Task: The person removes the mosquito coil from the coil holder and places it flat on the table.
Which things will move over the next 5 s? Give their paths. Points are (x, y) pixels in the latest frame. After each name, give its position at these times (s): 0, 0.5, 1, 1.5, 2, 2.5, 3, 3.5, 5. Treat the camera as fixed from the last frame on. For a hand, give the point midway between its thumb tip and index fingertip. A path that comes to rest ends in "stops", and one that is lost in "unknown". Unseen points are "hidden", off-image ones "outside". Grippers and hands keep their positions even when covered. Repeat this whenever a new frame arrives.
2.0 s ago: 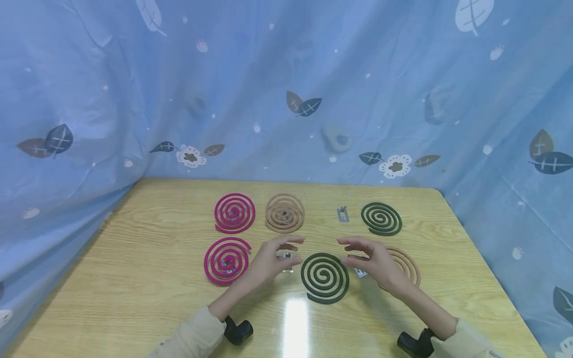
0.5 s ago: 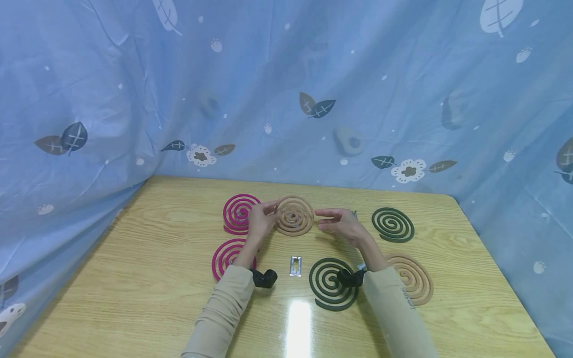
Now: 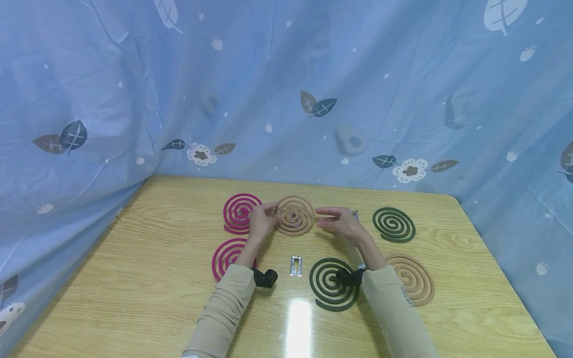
tan mosquito coil: (295, 216) (295, 215) (295, 215) (302, 213) (307, 212) (312, 215) (316, 218) (321, 220) (327, 225)
left hand: (282, 210) (282, 211) (280, 209) (286, 209) (292, 212) (297, 214) (301, 217) (305, 220) (311, 224)
right hand: (319, 219) (318, 219) (317, 217) (322, 215) (328, 216) (332, 219) (338, 223) (341, 224) (349, 228)

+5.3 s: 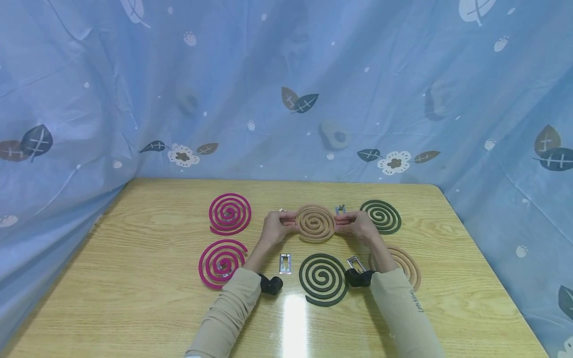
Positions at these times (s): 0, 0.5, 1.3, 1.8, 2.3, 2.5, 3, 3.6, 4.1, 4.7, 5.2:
left hand: (300, 223) (300, 225) (300, 225) (300, 223) (300, 223) (300, 223) (300, 224) (301, 222) (300, 219) (298, 223) (289, 238)
right hand: (337, 224) (337, 226) (336, 227) (336, 225) (336, 226) (336, 227) (336, 227) (336, 225) (337, 224) (338, 219) (324, 233)

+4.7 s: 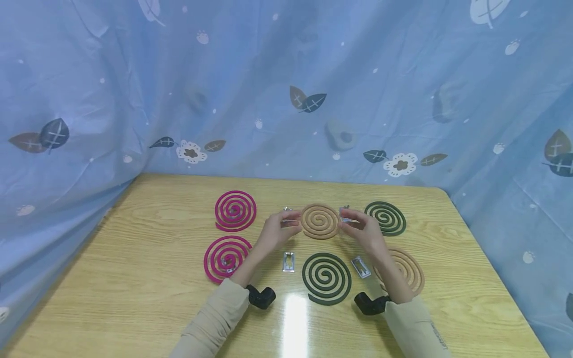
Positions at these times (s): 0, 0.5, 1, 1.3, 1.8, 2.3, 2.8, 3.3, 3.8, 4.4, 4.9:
magenta mosquito coil: (227, 261) (227, 261) (227, 261) (227, 261) (227, 261) (227, 261) (227, 261) (228, 257) (233, 257) (238, 273) (240, 259)
left hand: (303, 221) (294, 236) (262, 250) (243, 256) (214, 264) (205, 268) (208, 266) (210, 265) (215, 266) (219, 275) (215, 261)
right hand: (342, 219) (329, 232) (306, 249) (281, 259) (258, 253) (255, 249) (249, 260) (248, 256) (255, 247) (258, 257) (264, 251)

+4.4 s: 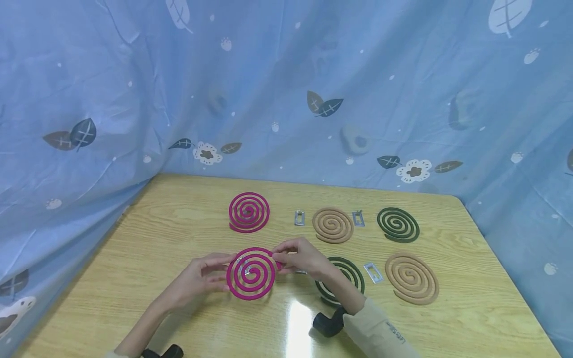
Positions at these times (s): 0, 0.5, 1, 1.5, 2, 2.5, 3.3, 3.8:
magenta mosquito coil: (252, 272) (254, 259) (254, 253) (256, 250) (260, 255) (263, 254) (270, 263) (276, 261)
left hand: (234, 274) (230, 260) (233, 256) (235, 252) (244, 258) (246, 255) (253, 262) (256, 259)
right hand: (273, 258) (278, 252) (277, 253) (277, 250) (279, 252) (283, 256) (291, 262) (294, 265)

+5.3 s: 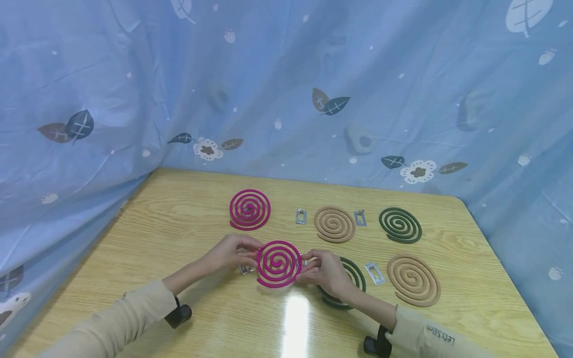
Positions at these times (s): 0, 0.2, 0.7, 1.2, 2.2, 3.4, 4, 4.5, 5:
left hand: (261, 259) (260, 258) (261, 259) (263, 261) (258, 260) (243, 218) (229, 197) (229, 204) (234, 206)
right hand: (299, 271) (297, 271) (295, 275) (297, 277) (292, 272) (300, 239) (279, 208) (275, 204) (267, 205)

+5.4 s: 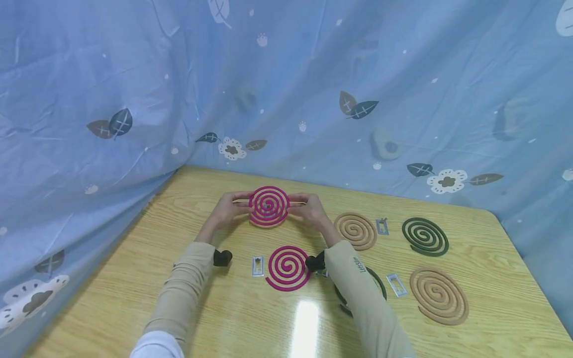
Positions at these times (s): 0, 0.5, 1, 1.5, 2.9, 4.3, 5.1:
magenta mosquito coil: (269, 206) (271, 205) (275, 207) (278, 211) (295, 213) (295, 219) (294, 219)
left hand: (254, 202) (256, 204) (259, 206) (262, 210) (279, 211) (278, 217) (277, 218)
right hand: (288, 205) (290, 205) (296, 209) (299, 212) (316, 213) (314, 221) (312, 220)

